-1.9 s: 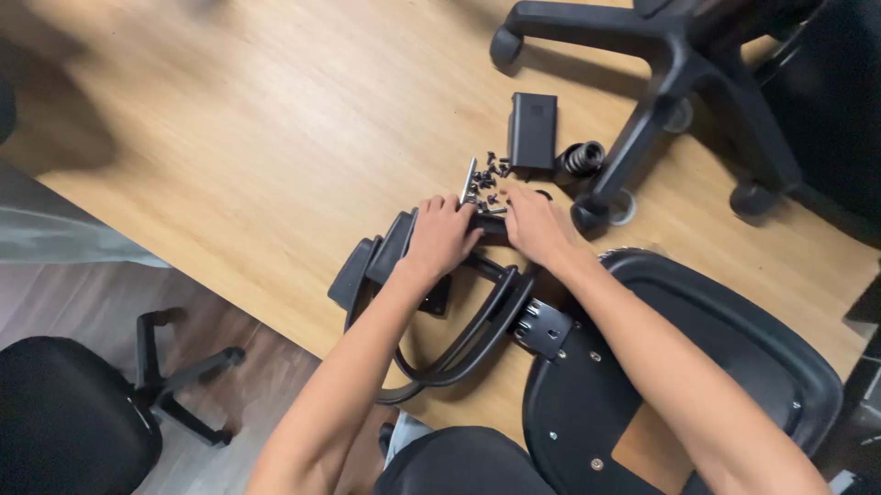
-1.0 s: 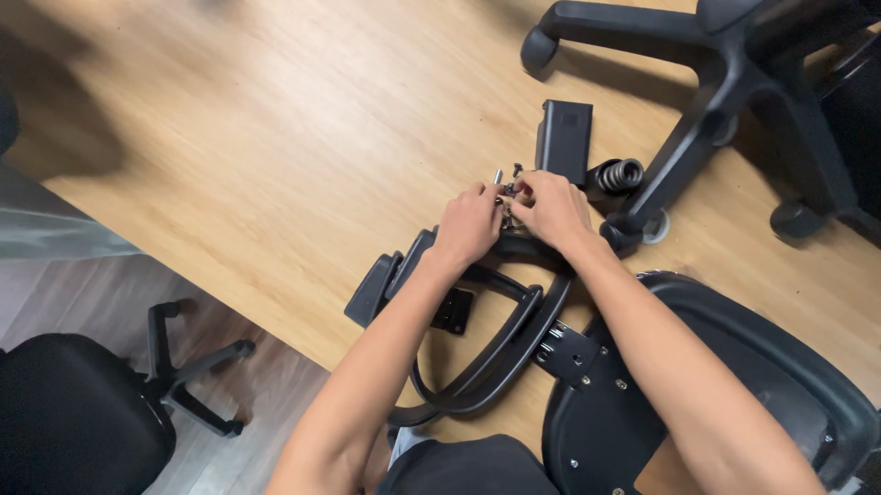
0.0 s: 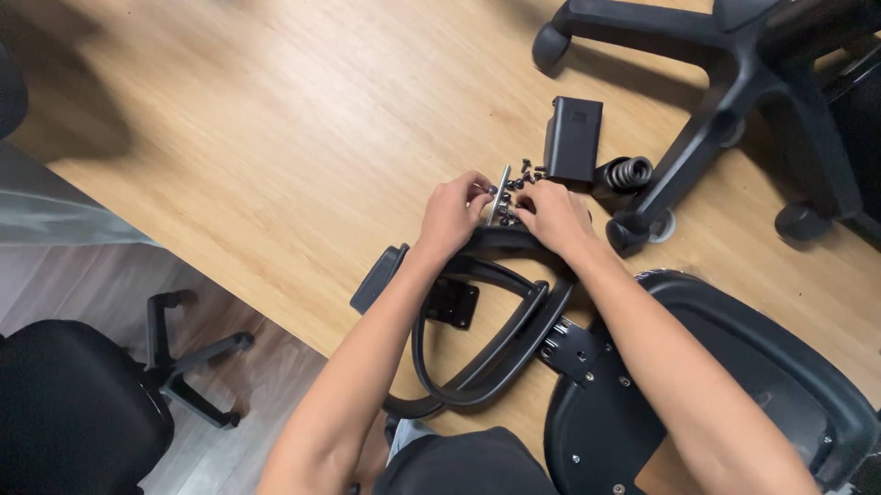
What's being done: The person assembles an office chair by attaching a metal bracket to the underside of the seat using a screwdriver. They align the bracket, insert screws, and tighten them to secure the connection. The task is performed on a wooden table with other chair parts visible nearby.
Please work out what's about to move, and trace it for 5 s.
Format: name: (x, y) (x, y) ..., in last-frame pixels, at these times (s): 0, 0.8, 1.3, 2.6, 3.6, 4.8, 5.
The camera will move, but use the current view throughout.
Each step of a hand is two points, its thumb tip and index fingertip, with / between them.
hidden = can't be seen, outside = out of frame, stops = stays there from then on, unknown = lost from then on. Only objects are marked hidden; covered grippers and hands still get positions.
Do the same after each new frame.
bunch of small black screws: (504, 195) (509, 190) (512, 192) (649, 364) (679, 398) (659, 431) (651, 422)
left hand: (490, 194)/(487, 187) (490, 193)/(489, 181) (492, 195)/(490, 184) (642, 373)/(640, 363) (684, 392)/(685, 388) (649, 425)/(657, 428) (634, 414)/(646, 413)
right hand: (515, 213)/(519, 201) (528, 191)/(527, 189) (530, 200)/(538, 200) (674, 382)/(671, 368) (713, 415)/(711, 403) (687, 461)/(682, 437) (708, 451)/(702, 434)

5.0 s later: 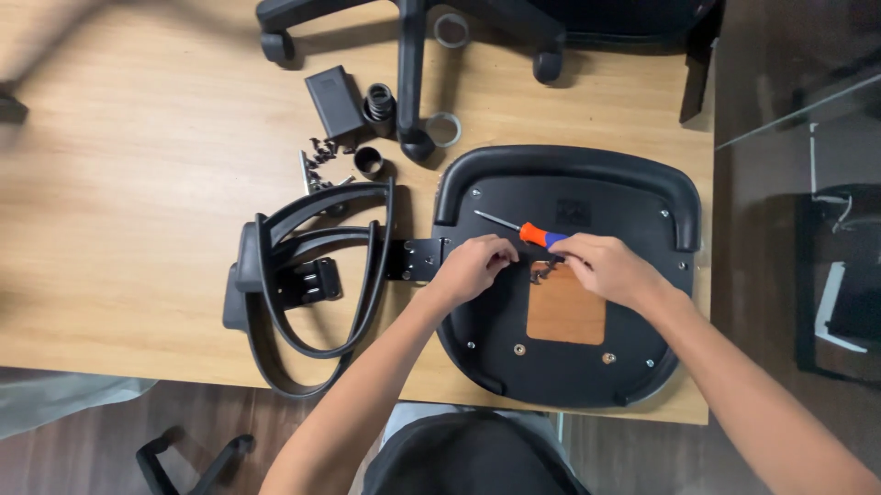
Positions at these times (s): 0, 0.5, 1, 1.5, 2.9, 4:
black metal bracket: (416, 260) (424, 262) (411, 255) (450, 255) stops
small black screw: hidden hidden hidden hidden (528, 277) (470, 262)
left hand: (504, 265)/(512, 259) (401, 256)/(413, 245) (407, 280)/(407, 276) (423, 255)/(416, 263) (449, 261)/(419, 242) (452, 262)/(424, 246)
right hand: (566, 258)/(554, 247) (440, 277)/(432, 239) (421, 252)/(424, 234) (462, 244)/(464, 235) (531, 293)/(536, 283) (476, 257)/(477, 252)

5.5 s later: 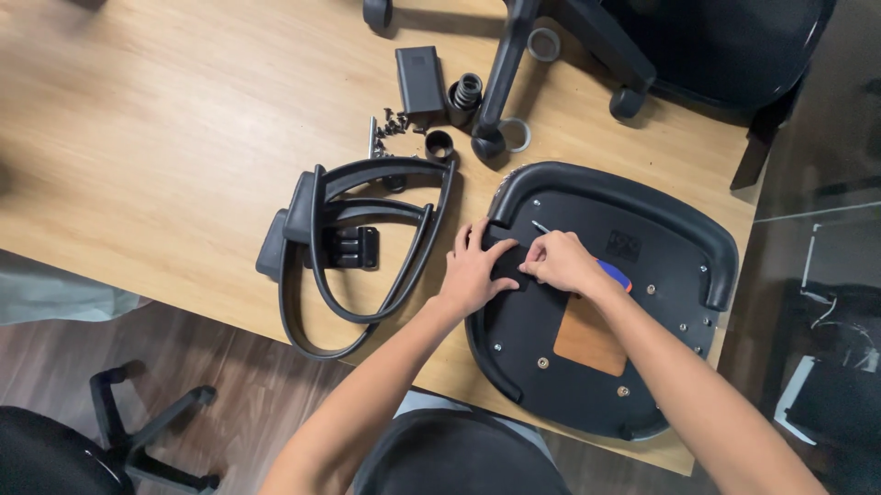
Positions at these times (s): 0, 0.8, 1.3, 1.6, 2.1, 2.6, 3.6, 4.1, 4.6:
orange and blue screwdriver: (595, 264) (583, 253) (584, 246) (568, 240) (551, 253) (547, 256) (542, 254) (541, 257) (534, 262)
left hand: (513, 291)/(514, 243) (518, 276)/(519, 263) (520, 274)/(520, 257) (518, 275)/(518, 257) (521, 276)/(520, 258) (519, 275)/(519, 260) (519, 280)/(517, 259) (522, 280)/(516, 247) (520, 281)/(514, 246)
right hand: (522, 268)/(532, 269) (542, 247)/(555, 241) (581, 262)/(591, 244) (578, 257)/(580, 231) (557, 263)/(552, 239) (558, 265)/(548, 243) (517, 254)/(538, 239) (521, 255)/(531, 229) (524, 245)/(535, 228)

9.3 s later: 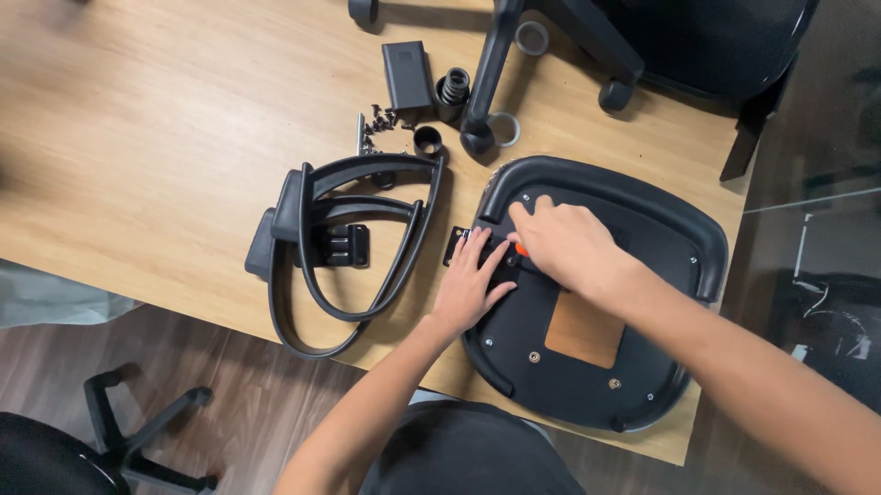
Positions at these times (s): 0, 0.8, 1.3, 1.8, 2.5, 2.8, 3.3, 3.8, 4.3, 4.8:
right hand: (514, 239)/(529, 219) (516, 254)/(519, 221) (516, 229)/(540, 216) (514, 235)/(537, 218) (531, 261)/(523, 222) (505, 235)/(524, 227) (521, 250)/(520, 234) (535, 254)/(535, 233) (527, 249)/(524, 224) (515, 250)/(532, 226)

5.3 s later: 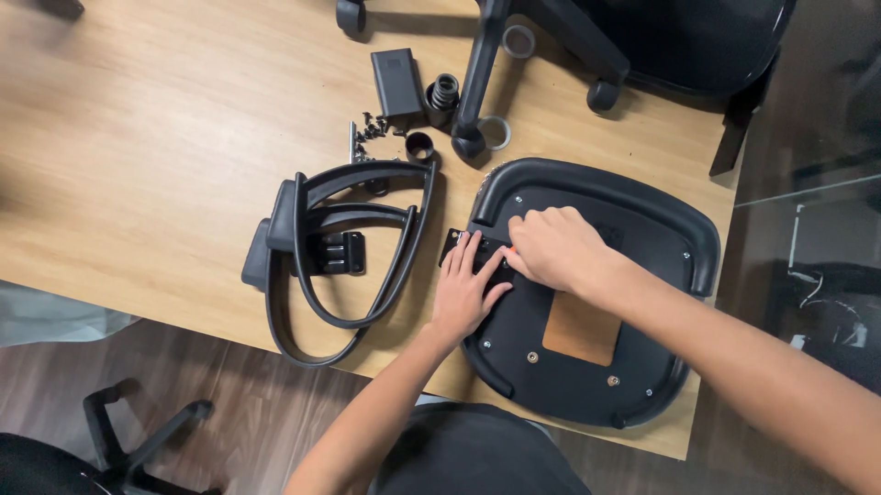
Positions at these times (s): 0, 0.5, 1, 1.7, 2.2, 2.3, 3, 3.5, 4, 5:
orange and blue screwdriver: (516, 252) (508, 253) (514, 254) (518, 257) (516, 259) (515, 257) (513, 259) (520, 260) (590, 253) (558, 240)
left hand: (508, 286)/(500, 249) (509, 286)/(501, 248) (510, 285)/(503, 248) (512, 291)/(498, 239) (512, 289)/(499, 240) (512, 291)/(499, 241) (511, 292)/(500, 243) (511, 295)/(500, 244) (543, 294)/(544, 265) (509, 253)/(502, 224)
right hand: (507, 255)/(527, 237) (509, 252)/(514, 237) (524, 257)/(528, 239) (517, 266)/(527, 255) (515, 266)/(522, 256) (513, 251)/(520, 251) (519, 259)/(520, 254) (524, 259)/(529, 257) (597, 266)/(622, 251) (574, 253)/(573, 225)

